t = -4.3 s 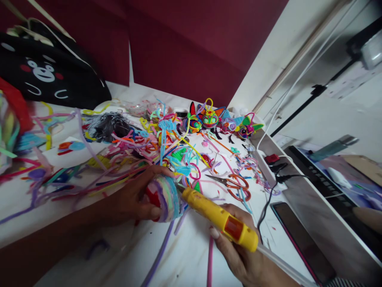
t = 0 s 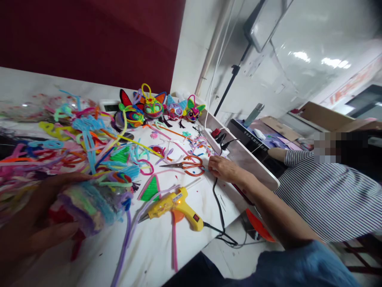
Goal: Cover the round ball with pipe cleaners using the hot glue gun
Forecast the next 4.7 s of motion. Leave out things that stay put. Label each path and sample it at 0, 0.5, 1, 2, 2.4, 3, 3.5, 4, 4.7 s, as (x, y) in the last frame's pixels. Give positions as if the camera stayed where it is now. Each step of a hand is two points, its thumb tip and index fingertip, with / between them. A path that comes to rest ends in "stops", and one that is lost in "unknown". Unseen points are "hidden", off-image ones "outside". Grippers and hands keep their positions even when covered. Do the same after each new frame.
short light blue pipe cleaner: hidden (144, 193) (111, 208) (111, 207) (110, 209) (108, 206) (103, 206) (108, 202) (110, 201)
right hand: (212, 170)/(209, 173) (157, 204)/(154, 205) (127, 217)/(113, 211) (127, 212)/(107, 209) (127, 213)/(105, 211) (121, 215)/(101, 205) (127, 211)/(87, 210) (125, 215)/(98, 211) (135, 210)/(105, 203)

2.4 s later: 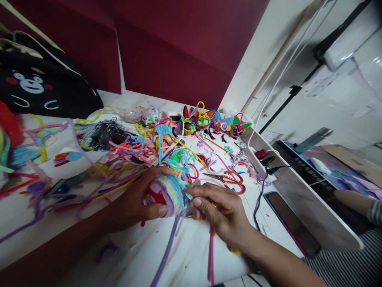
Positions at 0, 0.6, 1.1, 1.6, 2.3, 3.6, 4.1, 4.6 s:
ball covered in rainbow pipe cleaners: (167, 196) (167, 196) (167, 196) (167, 194) (167, 193) (167, 194) (167, 199) (167, 208)
short light blue pipe cleaner: (187, 194) (184, 191) (183, 189) (182, 188) (182, 188) (182, 191) (182, 203) (184, 212)
left hand: (166, 205)/(170, 176) (167, 205)/(171, 175) (167, 206)/(173, 176) (168, 202)/(173, 175) (167, 199)/(172, 173) (166, 197)/(172, 172) (166, 205)/(175, 177) (161, 212)/(173, 184)
right hand: (196, 201)/(184, 194) (191, 202)/(180, 189) (195, 200)/(177, 189) (192, 203)/(176, 192) (198, 202)/(177, 188) (189, 200)/(177, 187) (181, 204)/(181, 192) (176, 224)/(184, 200)

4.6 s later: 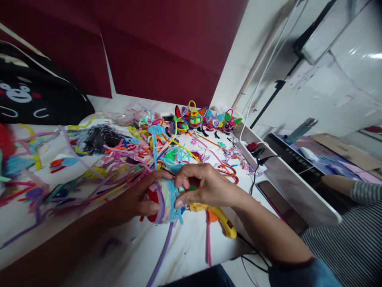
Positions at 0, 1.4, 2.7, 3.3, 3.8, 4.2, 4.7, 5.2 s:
ball covered in rainbow pipe cleaners: (163, 201) (165, 199) (164, 197) (162, 196) (162, 194) (162, 194) (159, 190) (160, 189)
left hand: (157, 205)/(168, 180) (165, 208)/(174, 183) (164, 205)/(172, 182) (163, 205)/(168, 177) (163, 203)/(168, 176) (162, 204)/(167, 175) (159, 197)/(165, 171) (159, 198)/(163, 170)
right hand: (171, 213)/(178, 192) (180, 192)/(180, 188) (176, 191)/(179, 188) (182, 189)/(177, 192) (181, 191)/(173, 191) (181, 193)/(170, 189) (181, 194)/(167, 184) (190, 188)/(168, 182)

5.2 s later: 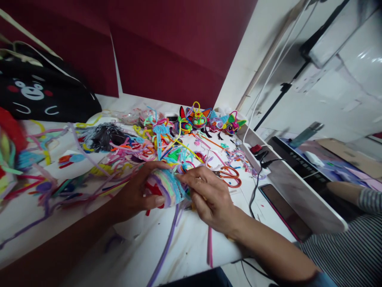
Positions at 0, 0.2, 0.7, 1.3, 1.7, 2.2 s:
ball covered in rainbow pipe cleaners: (165, 187) (165, 188) (165, 182) (163, 183) (163, 181) (162, 178)
left hand: (163, 196)/(167, 169) (166, 195)/(168, 169) (161, 187)/(162, 163) (162, 186)/(162, 163) (162, 183)/(161, 161) (160, 175)/(159, 159)
right hand: (195, 187)/(174, 180) (187, 189)/(172, 181) (189, 188)/(177, 183) (182, 187)/(171, 181) (182, 186)/(173, 184) (185, 188)/(170, 181)

